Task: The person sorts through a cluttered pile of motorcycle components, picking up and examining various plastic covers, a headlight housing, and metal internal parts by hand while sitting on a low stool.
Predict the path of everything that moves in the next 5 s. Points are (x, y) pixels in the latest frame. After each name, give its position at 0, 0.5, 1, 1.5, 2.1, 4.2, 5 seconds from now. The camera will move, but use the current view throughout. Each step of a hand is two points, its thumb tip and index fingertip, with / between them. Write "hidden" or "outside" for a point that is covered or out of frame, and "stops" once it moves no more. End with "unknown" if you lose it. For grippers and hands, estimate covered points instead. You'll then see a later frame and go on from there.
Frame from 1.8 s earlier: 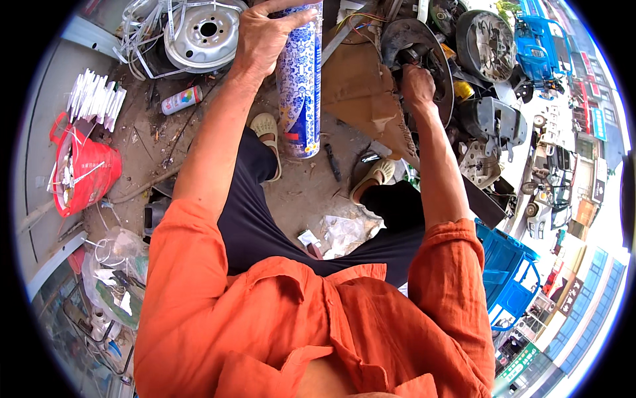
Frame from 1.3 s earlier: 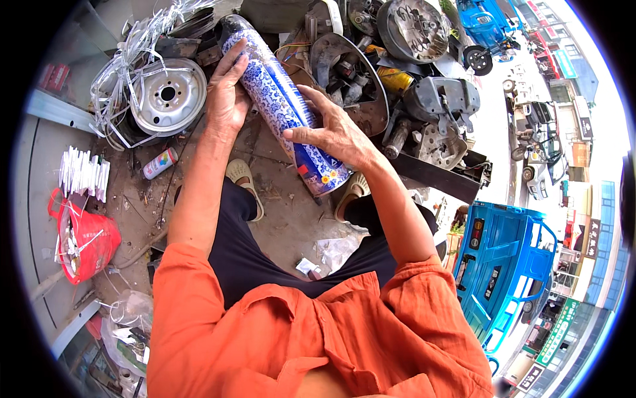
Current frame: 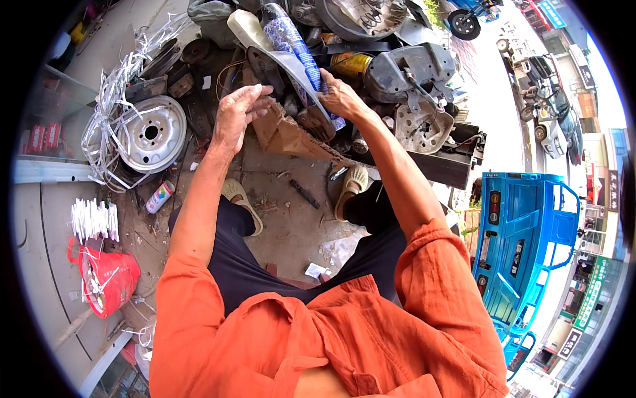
blue and white patterned cylinder: (301, 62) (314, 83) stops
long black metal tray: (442, 164) (442, 164) (442, 164) (445, 162) (448, 159) (506, 162) (447, 194)
dark grey moulded plastic cover: (409, 72) (409, 72) (409, 63) (382, 51) (329, 47) hidden (336, 59)
left hand: (256, 84)/(268, 87) (287, 83)/(294, 92) (402, 86)/(389, 33) (373, 66)/(362, 13) (350, 33)/outside (346, 85)/(352, 66) (360, 137)/(374, 122)
right hand: (311, 94)/(322, 68) (401, 116)/(403, 100) (472, 144)/(493, 140) (439, 117)/(461, 102) (483, 127)/(485, 113) (571, 176)/(576, 168) (468, 203)/(480, 196)

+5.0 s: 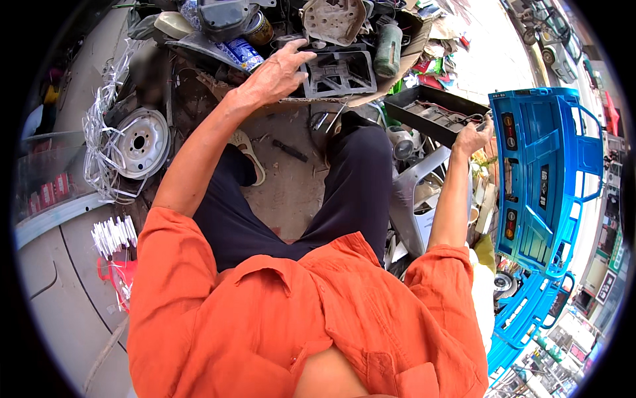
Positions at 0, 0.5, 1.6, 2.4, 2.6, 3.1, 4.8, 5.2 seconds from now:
long black metal tray: (435, 114) (340, 109) stops
off-white plastic housing: (334, 20) (334, 20) (287, 13) (287, 20) (285, 21) hidden (292, 15) (295, 14)
rusty metal tube with bracket: (302, 60) (302, 60) (302, 60) (299, 72) (321, 36) (316, 20) hidden hidden
black open plastic box frame: (340, 73) (340, 73) (340, 73) (340, 73) (337, 56) (323, 53) (356, 68) (353, 58)
left hand: (304, 74)/(315, 55) (312, 82)/(320, 70) (272, 11)/(266, 1) (265, 16)/outside (272, 13)/outside (307, 32)/outside outside outside
right hand: (471, 126)/(484, 116) (438, 70)/(446, 59) (323, 57)/(328, 43) (314, 71)/(311, 60) (364, 27)/(349, 19) (365, 5)/(353, 9) (380, 50)/(384, 22) (392, 62)/(392, 63)

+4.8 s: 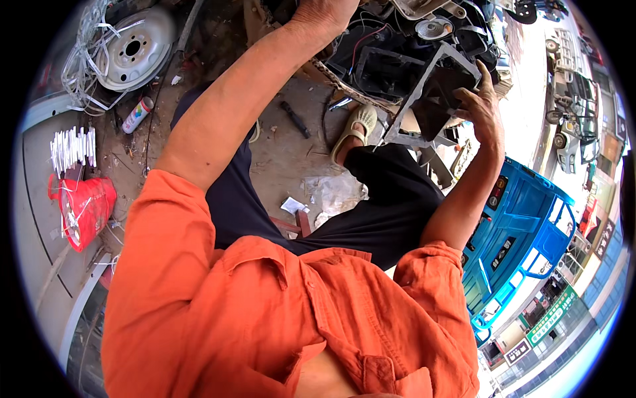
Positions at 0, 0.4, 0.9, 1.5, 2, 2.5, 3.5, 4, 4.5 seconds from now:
off-white plastic housing: (419, 6) (421, 8) (427, 6) (426, 13) (428, 11) (422, 34) (413, 70) (407, 66) (385, 77)
rusty metal tube with bracket: hidden hidden hidden hidden hidden hidden (439, 74) (420, 78) hidden
black open plastic box frame: (432, 97) (426, 77) (423, 77) (395, 77) (398, 78) (514, 72) (534, 123) (538, 118) (533, 126)
left hand: outside outside outside outside outside outside (415, 73)/(425, 31) (395, 80)/(423, 46) (411, 42)/(422, 25)
right hand: (460, 91)/(476, 64) (458, 103)/(453, 99) (440, 115)/(442, 104) (429, 89)/(445, 74) (414, 65)/(412, 59) (515, 82)/(512, 80) (517, 130)/(517, 123) (517, 124)/(516, 115) (509, 125)/(509, 117)

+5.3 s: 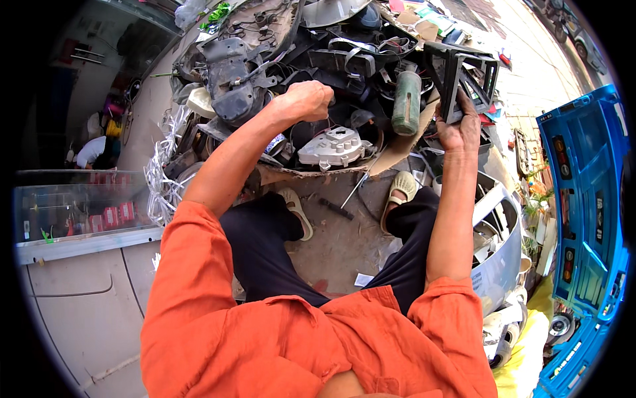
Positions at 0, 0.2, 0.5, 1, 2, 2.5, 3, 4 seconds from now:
black open plastic box frame: (463, 78) (456, 76) (457, 77) (458, 78) (452, 74) (451, 77) (441, 74) (442, 76)
small round lamp reflector: (329, 99) (357, 119) (357, 119) (357, 119) (357, 119) (357, 119) (357, 119) hidden
small black plastic bracket: hidden hidden hidden hidden hidden (309, 74) (318, 78) (345, 91)
flat dark metal bar: hidden hidden hidden hidden (330, 9) (321, 23) (263, 45) (363, 120)
left hand: (321, 109)/(325, 98) (339, 79)/(338, 49) (337, 63)/(329, 46) (300, 4)/(287, 1) (341, 87)/(345, 77) (302, 72)/(307, 58) (237, 19)/(233, 4) (371, 93)/(375, 99)
right hand: (462, 93)/(459, 85) (457, 89)/(454, 83) (458, 89)/(454, 82) (457, 89)/(453, 82) (452, 87)/(449, 81) (450, 87)/(446, 80) (444, 86)/(440, 79) (442, 85)/(441, 77)

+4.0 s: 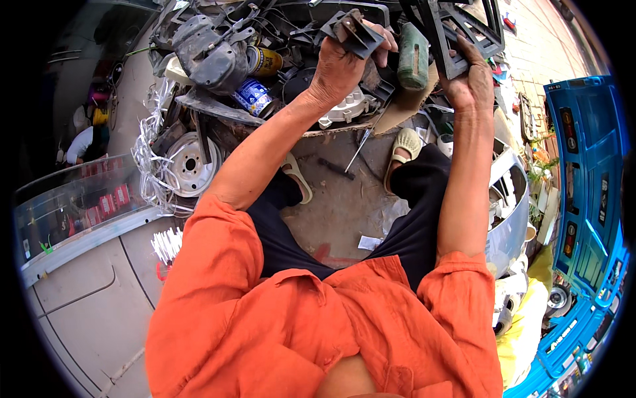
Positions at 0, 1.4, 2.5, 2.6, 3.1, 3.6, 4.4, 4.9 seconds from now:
black open plastic box frame: (459, 30) (451, 26) (457, 31) (454, 32) (453, 30) (448, 32) (439, 26) (439, 19)
small black plastic bracket: (352, 35) (398, 112) (398, 112) (398, 112) (398, 112) (398, 112) hidden hidden
flat dark metal bar: (370, 72) hidden (347, 51) (340, 52) (346, 44) hidden hidden hidden
long black ribbed plastic panel: (348, 10) (348, 10) (348, 10) (348, 10) hidden hidden hidden (333, 9)
left hand: (381, 40)/(386, 47) (296, 34)/(305, 22) (329, 8)/(328, 11) (324, 9)/(323, 13) (341, 4)/(329, 6) (371, 44)/(353, 38) (390, 94)/(392, 79) (338, 33)/(336, 9)
right hand: (460, 39)/(457, 30) (455, 36)/(450, 26) (459, 37)/(455, 30) (457, 37)/(454, 30) (454, 37)/(451, 29) (450, 35)/(446, 24) (441, 31)/(435, 22) (446, 37)/(440, 25)

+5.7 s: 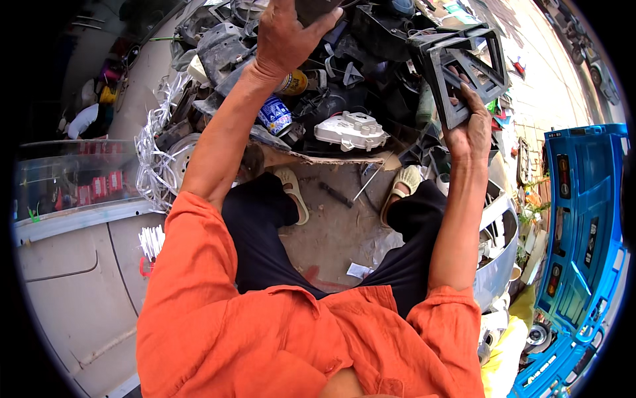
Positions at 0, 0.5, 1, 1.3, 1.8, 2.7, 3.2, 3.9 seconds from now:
black open plastic box frame: (462, 72) (459, 73) (462, 73) (466, 77) (467, 82) (481, 80) (495, 83) (484, 77)
long black ribbed plastic panel: (316, 10) (341, 26) (367, 45) (350, 79) (379, 89) (456, 164) (431, 171) (431, 171)
right hand: (465, 85)/(461, 73) (464, 88)/(460, 75) (466, 86)/(464, 74) (467, 85)/(463, 72) (467, 86)/(463, 72) (486, 94)/(485, 87) (498, 95)/(497, 85) (489, 93)/(489, 84)

